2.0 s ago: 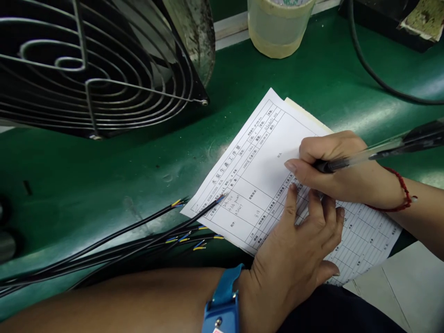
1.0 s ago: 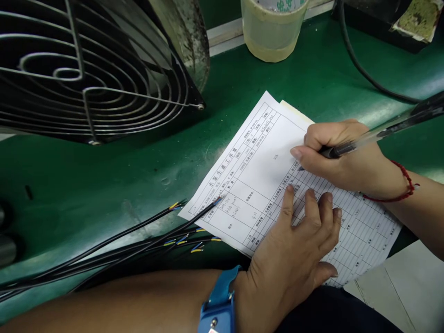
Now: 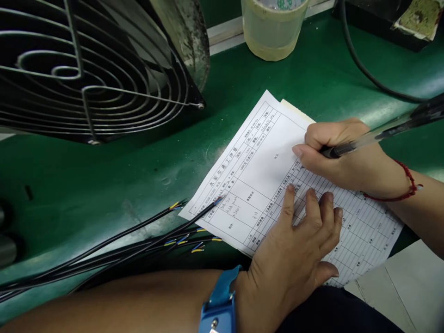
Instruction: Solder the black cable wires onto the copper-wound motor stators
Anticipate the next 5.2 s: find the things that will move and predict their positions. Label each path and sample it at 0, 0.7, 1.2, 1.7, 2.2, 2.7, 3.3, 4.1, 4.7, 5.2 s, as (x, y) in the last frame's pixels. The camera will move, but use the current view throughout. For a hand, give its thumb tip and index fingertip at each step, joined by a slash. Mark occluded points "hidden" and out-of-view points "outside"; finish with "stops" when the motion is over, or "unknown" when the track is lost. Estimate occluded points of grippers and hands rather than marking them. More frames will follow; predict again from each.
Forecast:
clear pen with black cap: (371, 137) (372, 137) (371, 136) (390, 120) (395, 154) (388, 148) (386, 146) (386, 145) (396, 122) (442, 175)
printed white paper form: (287, 197) (287, 197) (287, 197) (287, 197) (287, 197) (287, 197) (287, 197) (287, 197) (297, 209) (293, 206)
left hand: (340, 264)/(340, 211) (339, 265)/(340, 212) (339, 265)/(340, 212) (338, 265)/(339, 211) (336, 266)/(338, 210) (336, 266)/(337, 209) (337, 266)/(339, 210) (337, 266)/(339, 209) (361, 266)/(363, 214) (357, 284)/(360, 227)
right hand: (292, 148)/(326, 163) (289, 147)/(331, 160) (290, 149)/(327, 163) (299, 144)/(322, 145) (304, 164)/(338, 173) (303, 158)/(337, 172) (303, 154)/(336, 169) (301, 151)/(339, 166) (298, 152)/(321, 156) (320, 184)/(352, 191)

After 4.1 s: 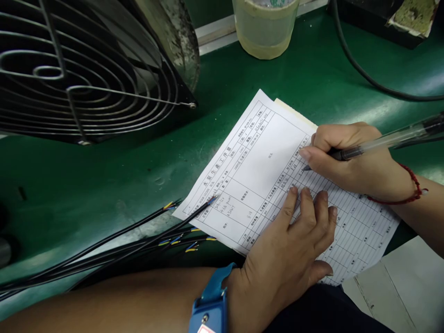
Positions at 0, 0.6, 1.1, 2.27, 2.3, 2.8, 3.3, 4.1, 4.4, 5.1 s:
clear pen with black cap: (378, 143) (388, 120) (434, 173) (403, 177) (403, 177) (402, 177) (410, 175) (408, 181) stops
printed white paper form: (282, 198) (292, 210) (288, 207) (280, 204) stops
left hand: (332, 265)/(334, 208) (357, 265)/(359, 212) (352, 283)/(356, 226) (352, 282)/(358, 229) (352, 281)/(358, 228) (352, 280)/(359, 229) (351, 279)/(356, 225) stops
right hand: (294, 150)/(332, 165) (290, 151)/(315, 155) (314, 183)/(346, 190) (315, 173)/(354, 192) (315, 174)/(354, 193) (314, 174)/(354, 192) (322, 176)/(356, 191) (318, 177)/(354, 197) (317, 176)/(357, 195) (317, 180)/(359, 197)

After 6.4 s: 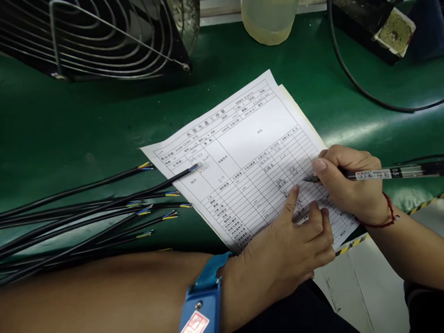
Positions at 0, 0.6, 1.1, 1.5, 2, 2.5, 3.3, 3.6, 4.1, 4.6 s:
right hand: (304, 164)/(333, 184) (302, 166)/(328, 186) (305, 162)/(329, 182) (306, 162)/(331, 182) (309, 158)/(332, 180) (303, 171)/(331, 190) (309, 165)/(336, 186) (310, 166)/(335, 186) (311, 164)/(335, 185) (314, 161)/(333, 174)

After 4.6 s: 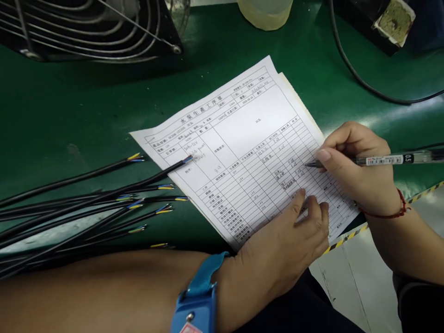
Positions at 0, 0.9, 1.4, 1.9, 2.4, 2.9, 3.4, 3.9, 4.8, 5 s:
clear pen with black cap: (378, 161) (375, 185) (375, 182) (376, 182) (377, 181) (380, 190) (374, 190) (376, 190) (379, 188) (379, 188)
printed white paper form: (253, 167) (246, 166) (246, 165) (245, 164) stops
right hand: (313, 152)/(333, 165) (309, 172)/(334, 193) (312, 170)/(336, 191) (312, 168)/(337, 190) (314, 165)/(337, 186) (312, 181)/(342, 197) (311, 178)/(338, 197) (313, 175)/(341, 194) (317, 173)/(343, 194) (317, 172)/(342, 194)

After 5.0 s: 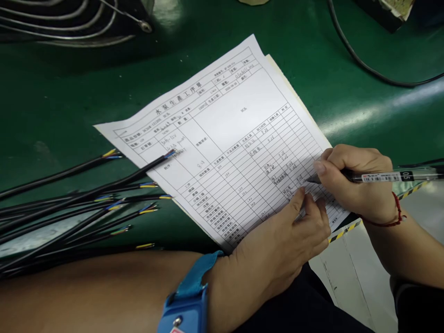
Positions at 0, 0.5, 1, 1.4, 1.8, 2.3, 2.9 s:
clear pen with black cap: (379, 178) (380, 179) (380, 188) (381, 185) (381, 185) (383, 185) (419, 174)
left hand: (311, 250)/(323, 218) (313, 254)/(324, 227) (310, 255)/(323, 228) (310, 255)/(324, 228) (311, 257)/(324, 228) (312, 255)/(324, 227) (307, 253)/(319, 226)
right hand: (312, 164)/(339, 185) (312, 169)/(341, 187) (308, 175)/(340, 194) (311, 171)/(341, 192) (313, 171)/(343, 193) (313, 170)/(343, 190) (343, 149)/(351, 167)

